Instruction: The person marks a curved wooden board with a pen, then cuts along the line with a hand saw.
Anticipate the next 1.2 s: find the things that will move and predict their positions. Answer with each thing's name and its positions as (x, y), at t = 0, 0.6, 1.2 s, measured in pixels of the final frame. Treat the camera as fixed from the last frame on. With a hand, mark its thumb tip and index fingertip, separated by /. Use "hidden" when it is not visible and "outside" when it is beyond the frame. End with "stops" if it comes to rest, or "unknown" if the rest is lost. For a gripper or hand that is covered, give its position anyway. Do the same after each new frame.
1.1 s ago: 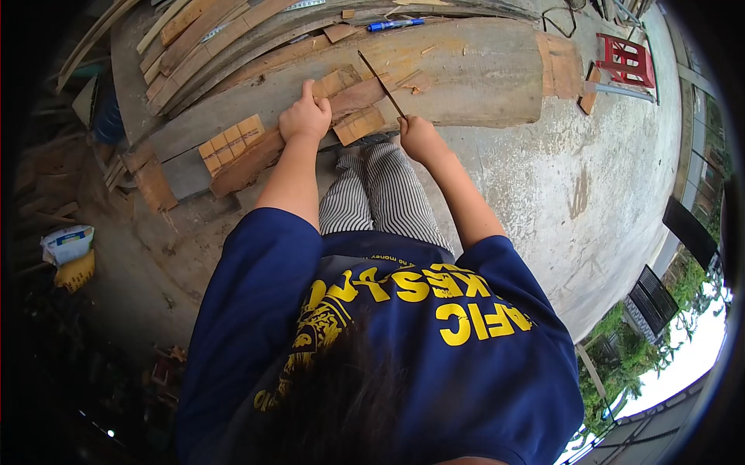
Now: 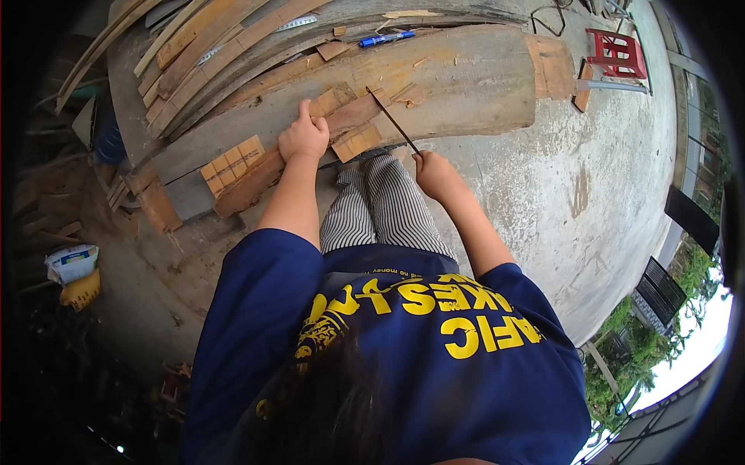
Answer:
hand saw with narrow metal blade: (395, 122) (369, 91) (401, 142)
right hand: (417, 154)/(421, 162) (390, 127)/(394, 136) (430, 186)/(436, 214)

